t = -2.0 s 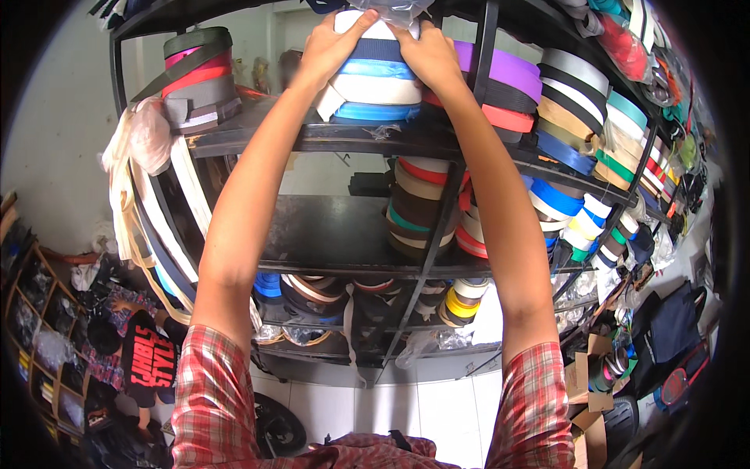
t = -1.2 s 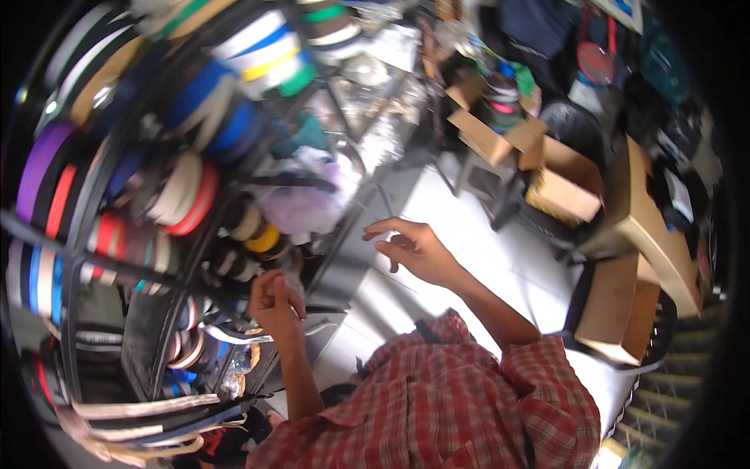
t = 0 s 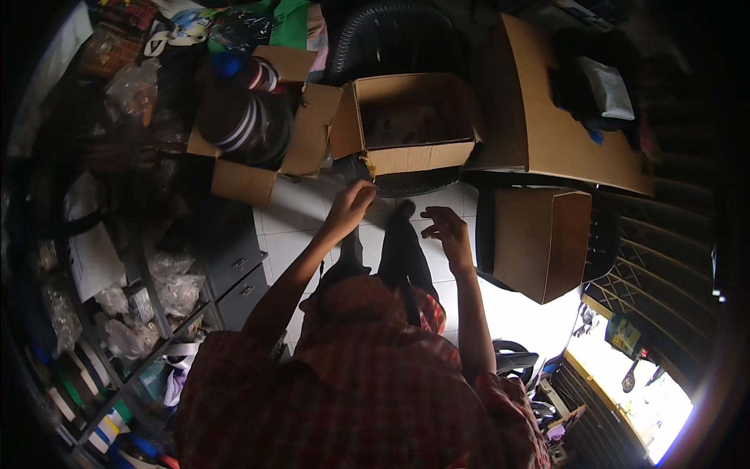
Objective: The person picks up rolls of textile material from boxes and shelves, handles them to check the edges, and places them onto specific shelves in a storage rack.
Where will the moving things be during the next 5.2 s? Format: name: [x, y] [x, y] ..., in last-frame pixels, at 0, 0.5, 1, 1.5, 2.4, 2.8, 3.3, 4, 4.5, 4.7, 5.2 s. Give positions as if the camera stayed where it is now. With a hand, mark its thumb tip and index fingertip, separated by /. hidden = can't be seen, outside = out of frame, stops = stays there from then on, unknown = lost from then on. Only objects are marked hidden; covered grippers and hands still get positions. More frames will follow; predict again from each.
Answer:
small purple webbing roll: hidden hidden hidden [379, 114] [392, 161] [437, 163] [493, 154] [534, 155] [499, 161] stops
tan webbing roll: hidden hidden hidden [431, 138] [478, 134] [529, 159] [526, 151] [558, 148] stops
left hand: [374, 191]/[376, 191] [393, 136]/[391, 129] [362, 143]/[365, 135] [381, 129]/[379, 120] [378, 172]/[372, 160] [418, 175]/[412, 153] [481, 160]/[489, 144] [518, 138]/[510, 138] [424, 144]/[421, 136] [433, 144]/[428, 137] [424, 146]/[419, 137]
right hand: [436, 216]/[429, 210] [437, 132]/[434, 124] [430, 135]/[423, 127] [429, 134]/[426, 128] [480, 141]/[495, 125] [532, 161]/[545, 152] [532, 148]/[537, 141] [543, 152]/[538, 149] [505, 174]/[506, 159] [512, 180]/[510, 164] [508, 176]/[511, 163]

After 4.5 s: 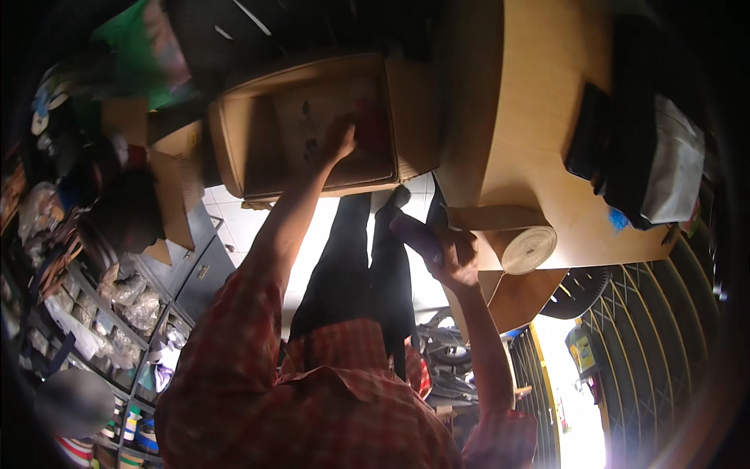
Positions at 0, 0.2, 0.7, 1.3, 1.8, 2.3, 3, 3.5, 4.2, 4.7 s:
small purple webbing roll: [417, 237] [420, 239] [419, 234] [422, 228] [446, 278] [552, 217] [565, 249] [565, 249] hidden hidden
pink webbing roll: [370, 127] [370, 127] [363, 128] [362, 143] [306, 172] [413, 329] [519, 437] [420, 450] [248, 440] [232, 446]
left hand: [356, 132]/[353, 121] [376, 124]/[372, 111] [363, 128]/[359, 113] [345, 147]/[342, 129] [287, 160]/[275, 153] [361, 273]/[340, 254] [458, 400]/[487, 386] [379, 431]/[371, 421] [243, 431]/[233, 423] [245, 443]/[229, 439]
right hand: [429, 247]/[436, 228] [437, 257]/[440, 235] [430, 253]/[441, 236] [435, 242]/[443, 227] [451, 280]/[470, 264] [559, 228]/[561, 229] [513, 383]/[528, 353] [446, 384]/[447, 356] [240, 438]/[221, 416] [250, 437]/[210, 427]

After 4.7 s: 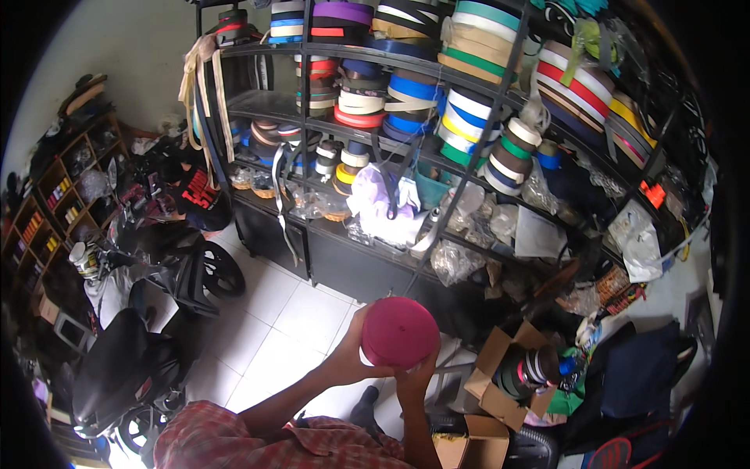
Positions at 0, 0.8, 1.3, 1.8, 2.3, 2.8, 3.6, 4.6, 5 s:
white webbing roll: [287, 7] [287, 7] [287, 7] [287, 7] [287, 7] [287, 7] [296, 0] [258, 16] [246, 22]
pink webbing roll: [398, 334] [353, 201] [300, 123] [242, 43] [255, 40] stops
left hand: [395, 372]/[378, 302] [367, 220]/[331, 186] [300, 139]/[283, 105] [251, 45]/[239, 45] [259, 43]/[238, 42] [268, 25]/[252, 13] outside outside [251, 21]/[238, 20]
right hand: [375, 365]/[429, 326] [379, 226]/[394, 171] [320, 131]/[304, 102] [295, 87]/[291, 65] [295, 92]/[293, 76] [288, 40]/[287, 35] [347, 6]/[353, 0] [318, 9]/[320, 0] [288, 20]/[288, 12]

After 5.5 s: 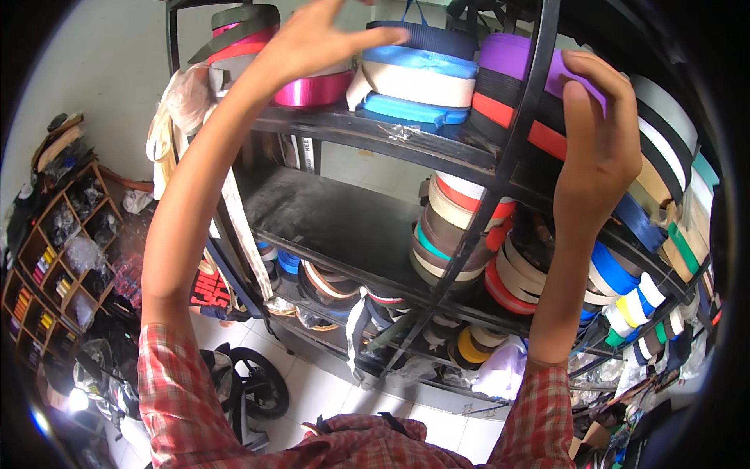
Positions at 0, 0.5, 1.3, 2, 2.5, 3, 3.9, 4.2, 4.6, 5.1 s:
navy webbing roll: [424, 39] [426, 21] [552, 39] [564, 42] [558, 39] [558, 39] hidden hidden hidden hidden
light blue webbing roll: [420, 61] [420, 61] [420, 61] [416, 55] outside [484, 10] [548, 34] [536, 37] [538, 34] [515, 26]
cream webbing roll: [417, 86] [417, 86] [417, 86] [417, 86] [417, 86] [417, 86] [417, 86] [417, 86] [418, 81] [422, 65]
left hand: [401, 31]/outside [440, 23]/[404, 11] [544, 18]/[531, 23] [423, 77]/[414, 49] outside outside [519, 24]/[514, 22] [443, 16]/[435, 7] [420, 99]/[413, 64] [433, 70]/[410, 53]
right hand: [566, 86]/[573, 64] [609, 95]/[613, 84] [593, 106]/[607, 80] [590, 74]/[598, 51] [595, 72]/[597, 45] [576, 28]/[589, 38] outside/[583, 12] [551, 2]/[553, 10] [544, 18]/[561, 27] [553, 41]/[555, 10]

